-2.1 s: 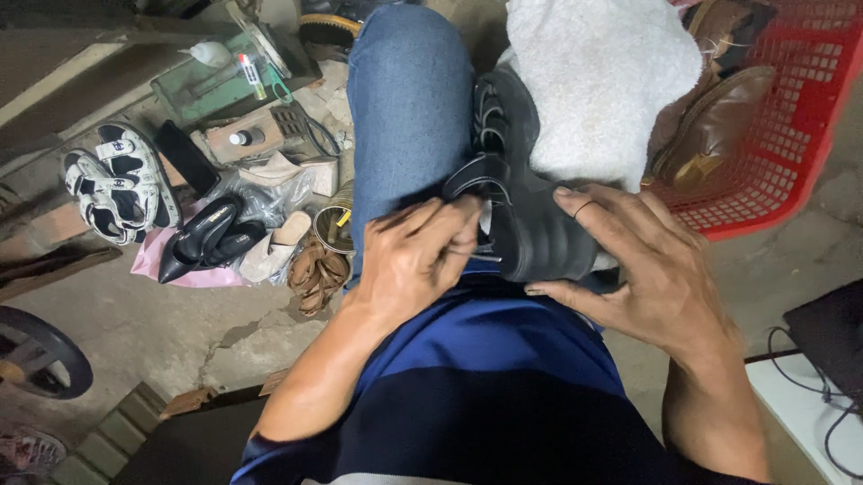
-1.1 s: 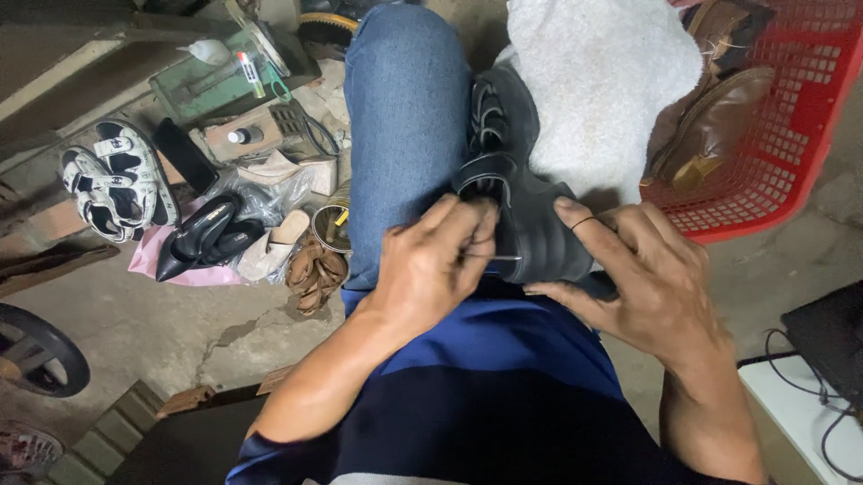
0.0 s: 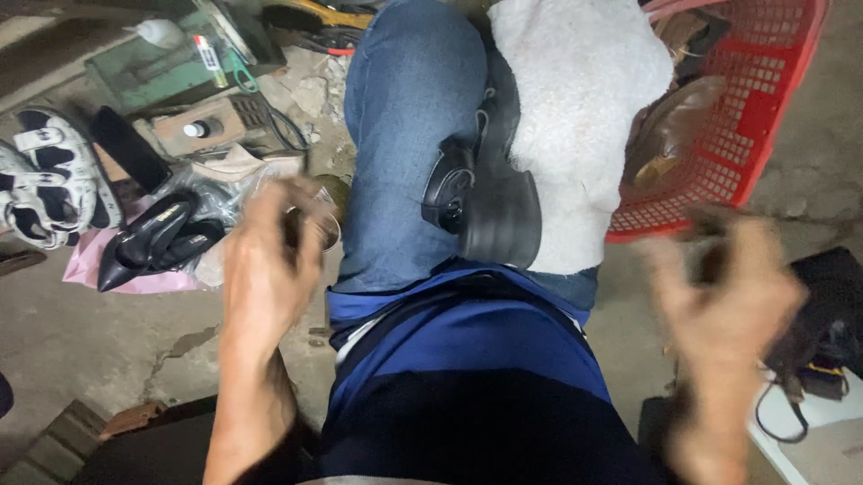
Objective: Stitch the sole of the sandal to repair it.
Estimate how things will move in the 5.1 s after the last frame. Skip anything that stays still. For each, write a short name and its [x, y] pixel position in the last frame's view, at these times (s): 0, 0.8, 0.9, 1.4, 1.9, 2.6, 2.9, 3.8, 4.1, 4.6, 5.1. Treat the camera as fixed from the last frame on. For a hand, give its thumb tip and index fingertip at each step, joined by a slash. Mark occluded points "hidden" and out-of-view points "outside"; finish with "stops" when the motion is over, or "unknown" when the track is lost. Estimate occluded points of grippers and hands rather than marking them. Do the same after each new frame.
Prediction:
black platform sandal: [488, 175] [559, 165] [557, 163] [557, 159] [561, 161] [552, 168] [571, 154] [585, 149] stops
wooden-handled stitching awl: [294, 226] hidden hidden hidden hidden hidden hidden [367, 166] [386, 177] [429, 194] [460, 188]
black thread: hidden [662, 69] [662, 69] [662, 69] [662, 69] [662, 69] [662, 69] [662, 69] [649, 167] [612, 85] [581, 95]
left hand: [323, 232]/[331, 212] [510, 244]/[543, 207] [504, 240]/[528, 201] [529, 271]/[566, 234] [529, 259]/[564, 226] [481, 255]/[517, 223] [505, 234]/[545, 208] [376, 174]/[361, 156] [411, 186]/[387, 184] [426, 206]/[430, 181] [473, 196]/[457, 192]
right hand: [634, 245]/[689, 234] [640, 242]/[634, 229] [639, 241]/[631, 223] [624, 242]/[625, 209] [624, 243]/[627, 219] [539, 295]/[585, 204] [540, 286]/[584, 206] [585, 231]/[615, 204] [617, 191]/[660, 172] [603, 247]/[581, 244] [574, 215]/[572, 185]

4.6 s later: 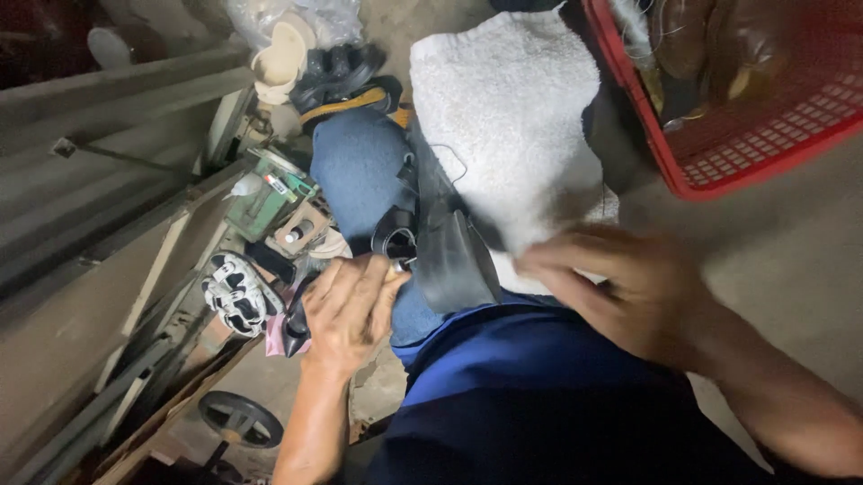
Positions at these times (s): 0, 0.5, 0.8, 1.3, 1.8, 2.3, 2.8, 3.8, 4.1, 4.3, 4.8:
wooden-handled stitching awl: [396, 268] [403, 265] [403, 277] [385, 283] [373, 287] [359, 320] [369, 320] [393, 320] [398, 342] [416, 324] [368, 323]
black thread: [452, 155] [444, 165] [449, 160] [448, 162] [427, 162] [434, 163] [460, 296] [477, 239] [451, 264] stops
left hand: [405, 274]/[385, 263] [414, 269]/[406, 267] [408, 276]/[404, 275] [421, 302]/[390, 272] [418, 300]/[377, 296] [396, 317]/[362, 322] [397, 298]/[386, 285] [369, 293]/[367, 280] [374, 304]/[383, 283] [385, 289]/[397, 282] [395, 302]/[401, 293]
right hand: [541, 288]/[520, 290] [516, 255]/[494, 233] [501, 242]/[476, 218] [550, 257]/[485, 252] [500, 241]/[471, 242] [554, 288]/[528, 290] [588, 350]/[579, 345] [473, 176]/[473, 189] [408, 197]/[405, 191] [310, 243]/[305, 270] [474, 261]/[460, 224]

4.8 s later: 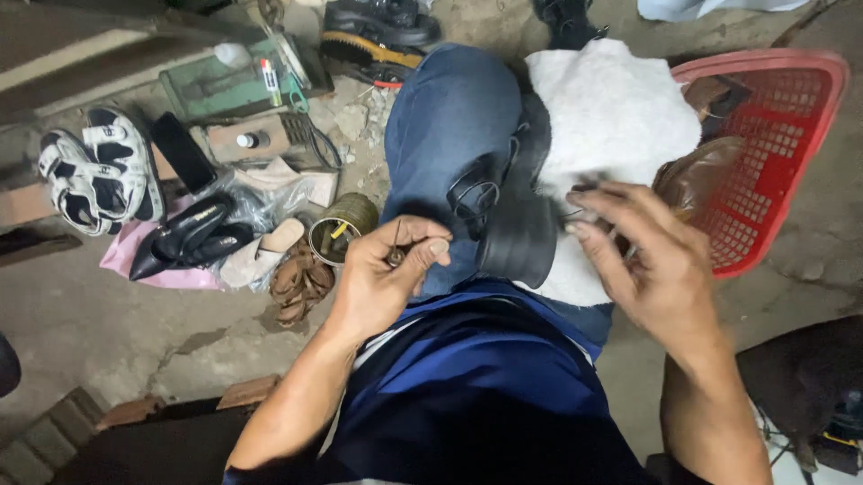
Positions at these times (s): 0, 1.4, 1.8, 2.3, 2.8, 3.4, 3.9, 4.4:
black platform sandal: [512, 199] [512, 199] [512, 199] [512, 199] [512, 199] [547, 195] [566, 188] [594, 209]
wooden-handled stitching awl: [396, 256] [462, 274] [475, 255] [361, 262] [370, 285] [432, 278] [485, 272] [560, 245]
black thread: [566, 216] hidden [600, 211] [447, 224] [454, 258] hidden hidden hidden
left hand: [442, 245]/[446, 239] [452, 270]/[456, 251] [458, 207]/[476, 188] [412, 261]/[409, 262] [419, 286]/[411, 287] [531, 350]/[500, 359] [472, 298]/[483, 266] [600, 245]/[581, 246]
right hand: [579, 227]/[579, 192] [549, 149]/[551, 143] [467, 29]/[457, 59] [577, 222]/[571, 203] [684, 267]/[686, 290] [575, 280]/[622, 278] [631, 281]/[661, 262] [638, 287]/[665, 225]

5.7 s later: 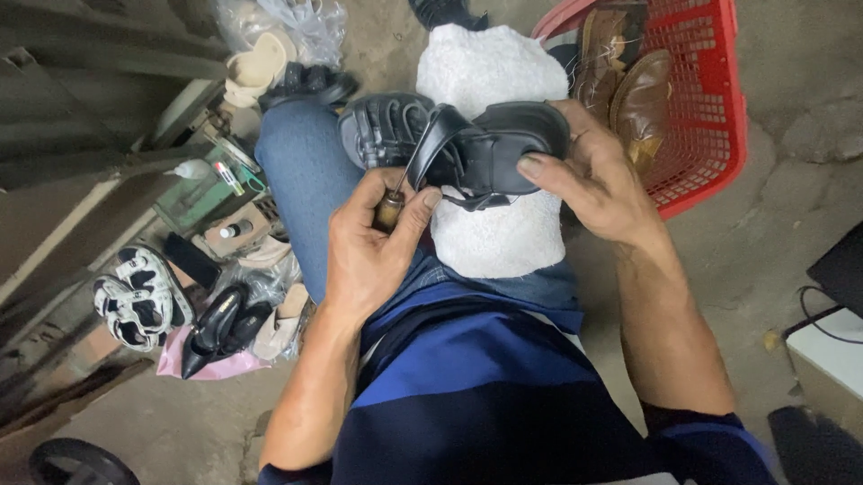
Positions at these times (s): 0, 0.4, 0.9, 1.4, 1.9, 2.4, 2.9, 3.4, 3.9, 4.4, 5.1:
black platform sandal: [456, 145] [470, 153] [471, 157] [582, 173] [581, 172] [612, 184] [637, 198] [657, 198] [656, 210] [663, 216] [664, 210]
wooden-handled stitching awl: [390, 206] [411, 220] [391, 220] [274, 188] [228, 176] hidden hidden hidden hidden hidden hidden
white lighter with red top: [229, 178] [229, 178] [229, 178] [229, 178] [282, 169] [430, 146] [690, 246] [682, 239] [699, 253] [674, 260] [681, 256]
black thread: [491, 162] [491, 162] [560, 178] [640, 196] [735, 218] [704, 233] [679, 245] [658, 255] [653, 267] stops
left hand: [432, 194]/[416, 210] [459, 212]/[438, 219] [410, 208]/[415, 199] [255, 167]/[246, 159] [237, 181]/[225, 188] [405, 172]/[430, 159] [658, 252]/[660, 242] [634, 216]/[627, 251] [649, 225]/[635, 258] [622, 232]/[608, 261] [636, 230]/[620, 258]
right hand: [526, 159]/[522, 121] [550, 172]/[544, 117] [564, 160]/[616, 155] [639, 222]/[682, 202] [674, 230]/[689, 228] [681, 250]/[675, 244] [683, 273]/[684, 267] [691, 267]/[695, 268] [682, 284]/[690, 281] [672, 291]/[678, 294] [671, 285]/[681, 287]

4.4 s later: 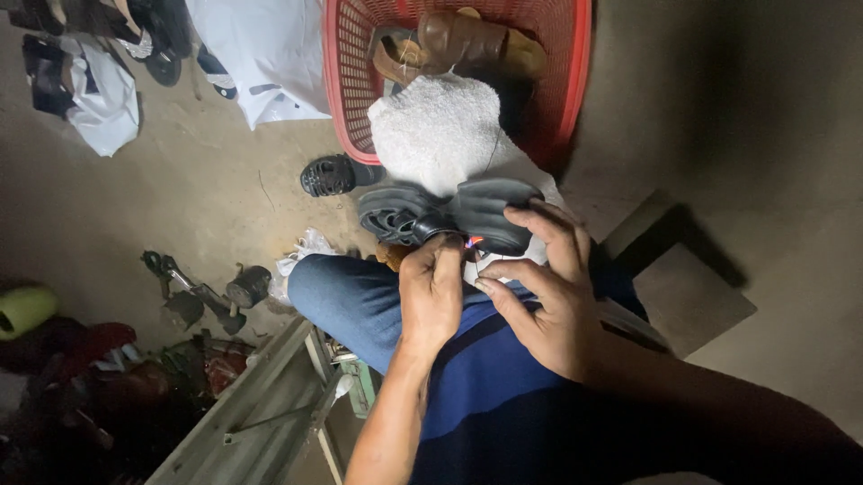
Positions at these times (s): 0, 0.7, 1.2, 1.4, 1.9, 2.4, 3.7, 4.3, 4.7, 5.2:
black platform sandal: [449, 216] [446, 210] [444, 208] [446, 199] [436, 197] [440, 171] [429, 213] [443, 222] [451, 216] [409, 211]
white lighter with red top: [471, 247] [470, 240] [461, 238] [462, 233] [438, 254] [422, 319] [381, 265] [397, 269] [372, 292] [330, 304]
black thread: [477, 267] [480, 258] hidden hidden hidden hidden [382, 255] [395, 264] hidden hidden
left hand: [452, 245]/[471, 267] [456, 235]/[478, 254] [448, 227]/[478, 248] [445, 225]/[483, 246] [452, 248]/[463, 255] [468, 292]/[402, 266] [372, 249]/[405, 260] [388, 262]/[410, 283] [360, 282]/[386, 281] [360, 287]/[369, 299]
right hand: [480, 278]/[486, 275] [483, 269]/[488, 264] [504, 260]/[509, 256] [613, 154]/[631, 125] [464, 211]/[469, 158] [460, 279]/[466, 217] [392, 279]/[379, 275] [401, 290]/[392, 285] [412, 280]/[403, 275] [477, 203]/[466, 212]

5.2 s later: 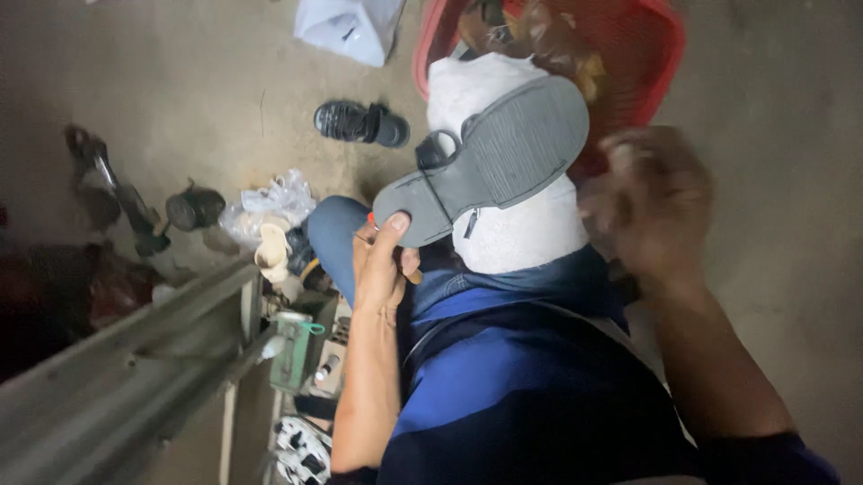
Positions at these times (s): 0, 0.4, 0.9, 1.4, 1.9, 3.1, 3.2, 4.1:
black platform sandal: [479, 162] [461, 178] [464, 240] [451, 230] [312, 133] [358, 57] stops
black platform sandal: [361, 124] [361, 124] [361, 124] [361, 124] [361, 124] [298, 140] [289, 154] [445, 183]
wooden-handled stitching awl: [411, 273] hidden hidden hidden [362, 222] hidden hidden hidden
white lighter with red top: [371, 222] [364, 280] [422, 346] [392, 326] [319, 192] [285, 193] [273, 255] [281, 338]
left hand: [406, 217]/[404, 235] [417, 276]/[371, 226] [452, 333]/[389, 292] [417, 311]/[400, 281] [323, 165]/[338, 184] [302, 179]/[299, 186] [297, 227]/[293, 232] [298, 321]/[286, 321]
right hand: [603, 157]/[585, 163] [593, 138]/[536, 183] [503, 138]/[500, 191] [537, 140]/[498, 188] [468, 180]/[457, 169] [434, 133]/[422, 150] [432, 134]/[411, 164] [528, 143]/[515, 126]

